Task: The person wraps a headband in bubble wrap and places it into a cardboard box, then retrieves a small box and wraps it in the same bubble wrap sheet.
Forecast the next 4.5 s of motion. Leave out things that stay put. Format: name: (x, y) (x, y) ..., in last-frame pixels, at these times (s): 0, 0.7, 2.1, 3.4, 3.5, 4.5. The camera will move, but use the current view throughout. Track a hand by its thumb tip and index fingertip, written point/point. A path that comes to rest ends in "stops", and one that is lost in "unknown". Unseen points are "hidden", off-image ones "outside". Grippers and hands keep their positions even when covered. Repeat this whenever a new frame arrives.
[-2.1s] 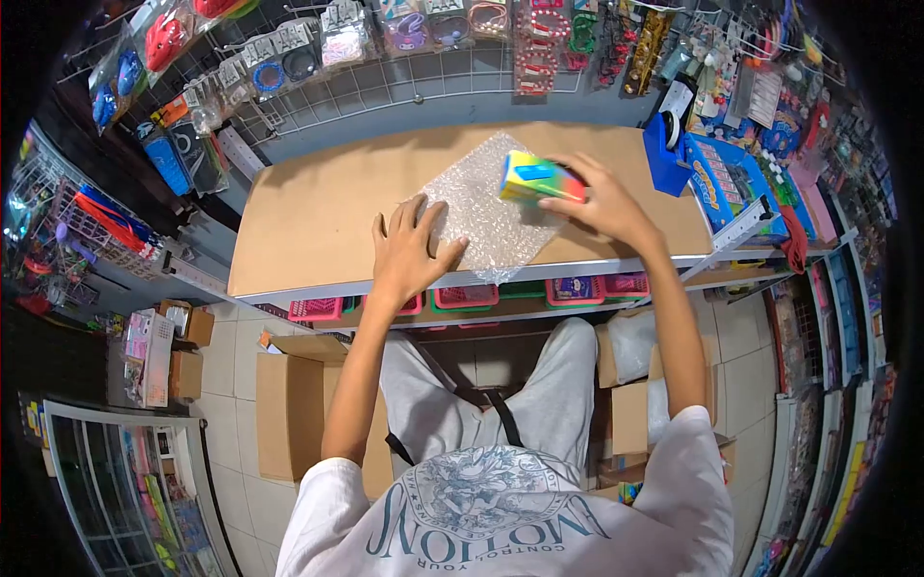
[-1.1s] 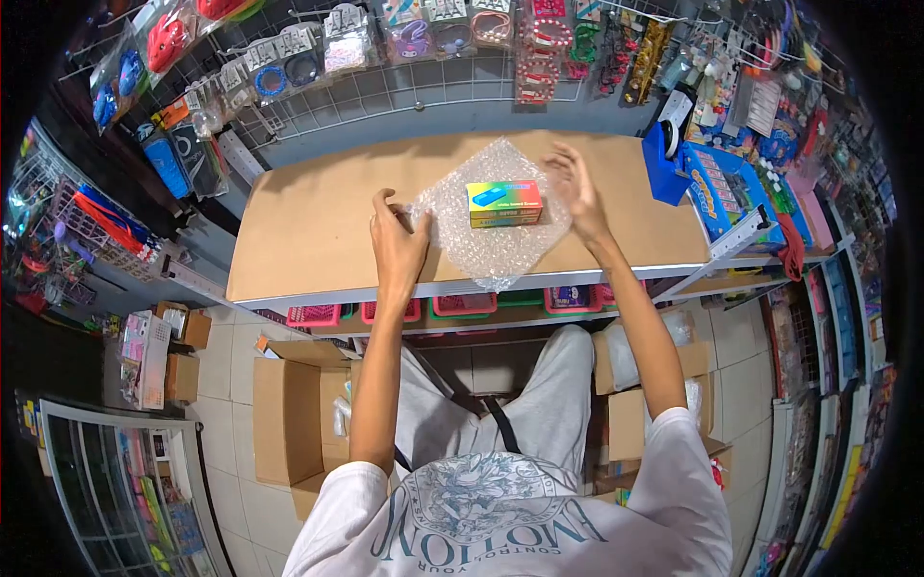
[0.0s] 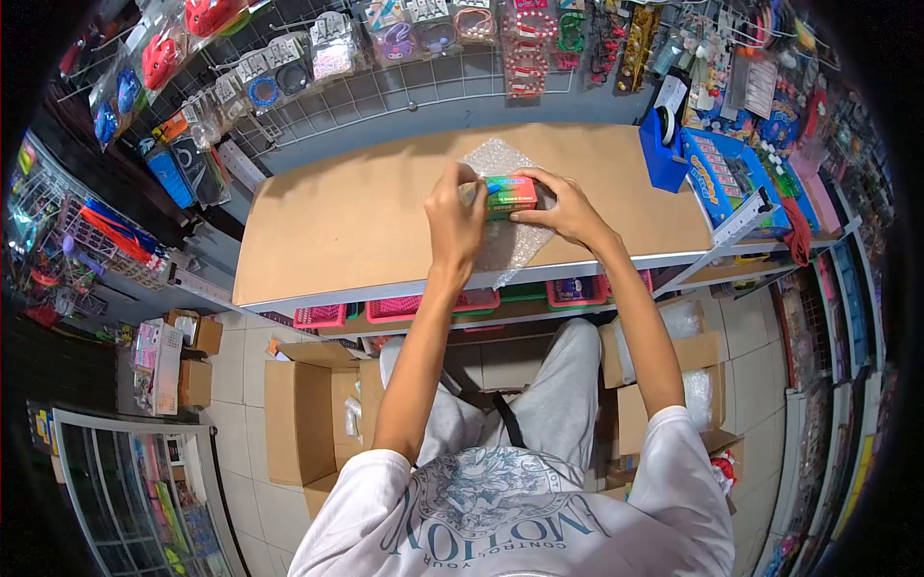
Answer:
left hand: (481, 184)/(471, 176) (482, 212)/(494, 188) (490, 214)/(498, 192) (484, 212)/(512, 189) (473, 216)/(513, 193) (470, 221)/(513, 193)
right hand: (515, 219)/(517, 177) (522, 194)/(528, 162) (528, 193)/(532, 179) (538, 248)/(535, 224) (531, 258)/(530, 223) (533, 250)/(527, 228)

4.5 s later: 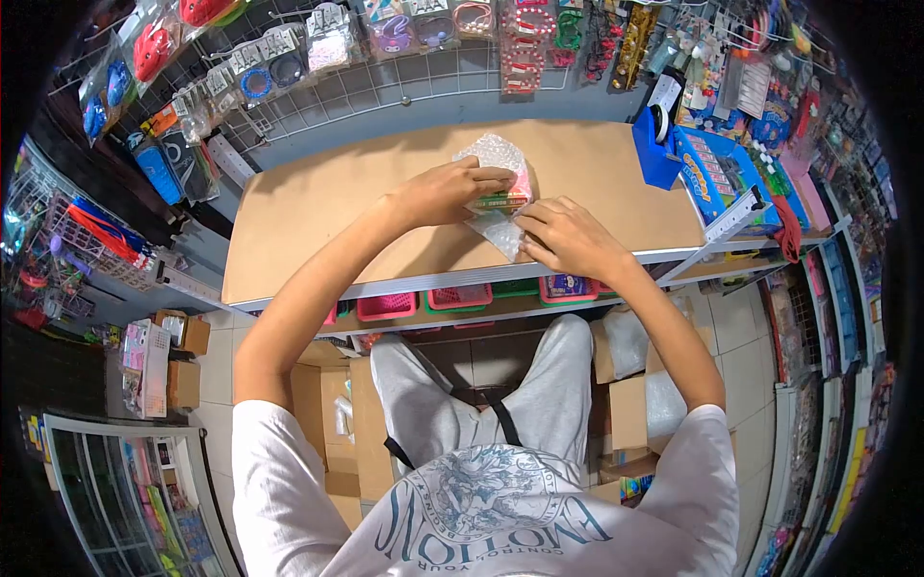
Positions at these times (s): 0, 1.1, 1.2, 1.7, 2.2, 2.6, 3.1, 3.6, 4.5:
clear bubble wrap sheet: (497, 201) (495, 181) stops
left hand: (464, 216)/(509, 189) (490, 212)/(513, 177) (491, 208)/(513, 176) (496, 199)/(497, 181) (498, 194)/(490, 180) (488, 192)/(482, 173) (472, 205)/(473, 186) (496, 196)/(492, 181) (493, 195)/(506, 173)
right hand: (529, 246)/(523, 223) (520, 216)/(526, 209) (521, 218)/(528, 206) (524, 214)/(527, 194) (510, 188)/(515, 180) (502, 179)/(506, 182) (501, 176)/(507, 188) (506, 168)/(506, 172) (529, 194)/(530, 190)

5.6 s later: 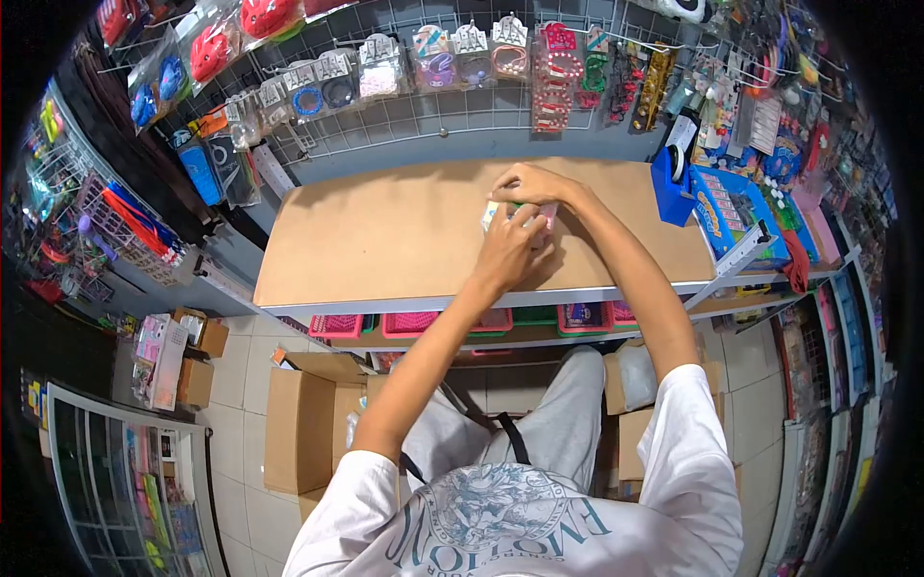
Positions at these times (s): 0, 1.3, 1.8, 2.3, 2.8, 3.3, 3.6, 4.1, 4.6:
small rainbow-colored box: (520, 219) (512, 227) (514, 227) (513, 227) (513, 234) (516, 231) (516, 231) (502, 230) (502, 230)
clear bubble wrap sheet: (520, 216) (528, 227) (523, 225) (519, 227) (516, 231) (518, 233) (517, 234) (528, 232) (521, 254)
left hand: (549, 247)/(544, 227) (510, 263)/(508, 244) (509, 263)/(509, 245) (510, 262)/(509, 244) (510, 261)/(510, 242) (508, 260)/(509, 238) (507, 261)/(510, 234) (499, 265)/(519, 231) (477, 258)/(509, 234)
right hand: (492, 202)/(493, 199) (543, 216)/(545, 187) (539, 244)/(538, 179) (526, 233)/(527, 226) (523, 246)/(522, 231) (519, 253)/(527, 224) (521, 256)/(529, 222) (554, 214)/(581, 188) (553, 277)/(553, 242)

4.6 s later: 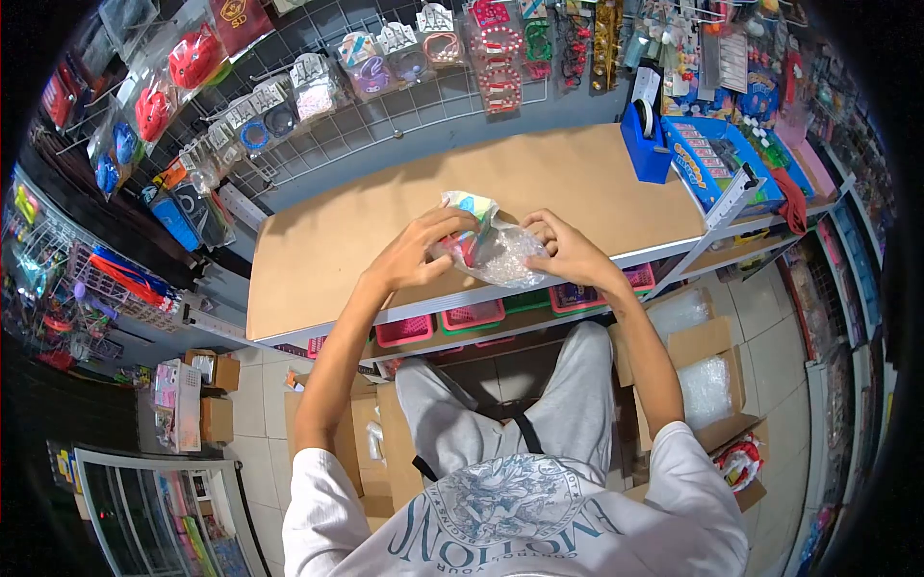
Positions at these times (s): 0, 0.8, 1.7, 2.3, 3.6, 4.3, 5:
clear bubble wrap sheet: (491, 245) (487, 245) (472, 237) (473, 230) (470, 234) (472, 232) (479, 230)
left hand: (444, 258)/(473, 227) (465, 248)/(488, 215) (470, 246)/(483, 211) (475, 222)/(474, 213) (470, 215)/(462, 210) (461, 217)/(455, 207) (436, 223)/(425, 199)
right hand: (529, 262)/(524, 226) (504, 252)/(502, 239) (501, 234)/(494, 222) (499, 228)/(495, 209) (483, 258)/(477, 224) (483, 240)/(476, 202) (491, 261)/(478, 209)

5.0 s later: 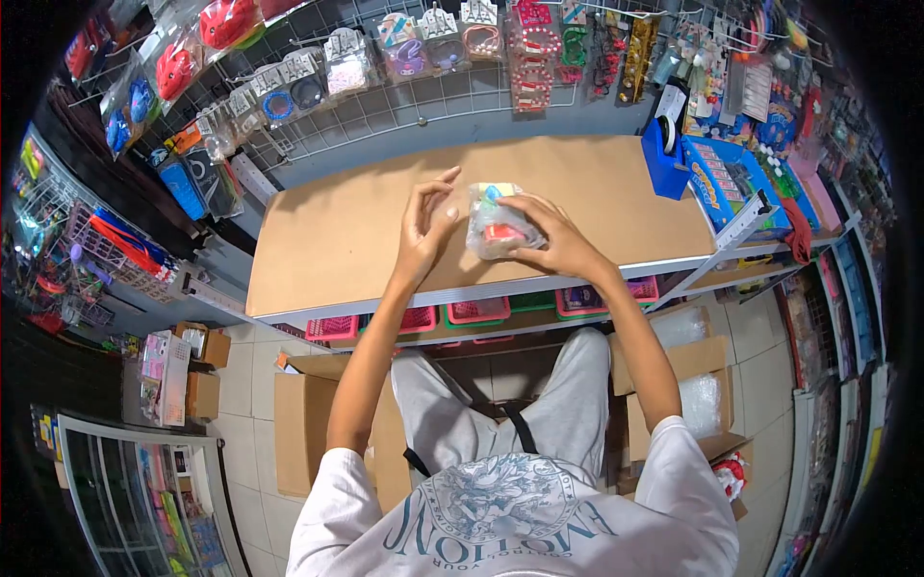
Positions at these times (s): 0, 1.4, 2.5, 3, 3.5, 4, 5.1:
left hand: (460, 213)/(451, 188) (428, 237)/(426, 228) (432, 241)/(413, 210) (429, 222)/(418, 215) (477, 225)/(468, 213) (482, 231)/(489, 208) (423, 244)/(422, 218)
right hand: (510, 257)/(502, 204) (485, 249)/(494, 208) (515, 245)/(519, 200) (514, 244)/(521, 204) (514, 245)/(519, 205) (555, 214)/(573, 199) (524, 225)/(545, 181)

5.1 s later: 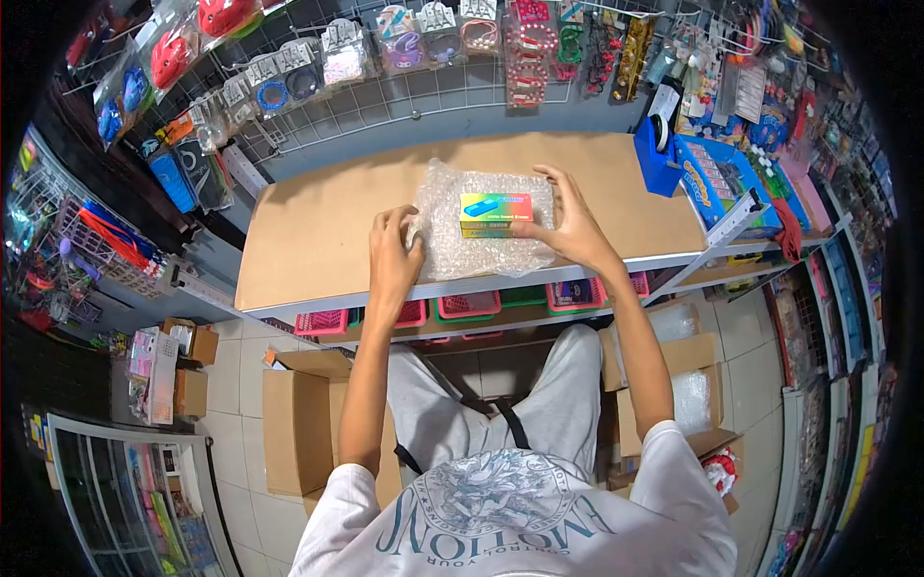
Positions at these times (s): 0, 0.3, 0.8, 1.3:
left hand: (416, 237)/(415, 211) (432, 249)/(431, 232) (450, 264)/(443, 247) (429, 235)/(409, 200)
right hand: (519, 218)/(539, 175) (513, 229)/(528, 189) (503, 235)/(506, 195) (506, 230)/(513, 184)

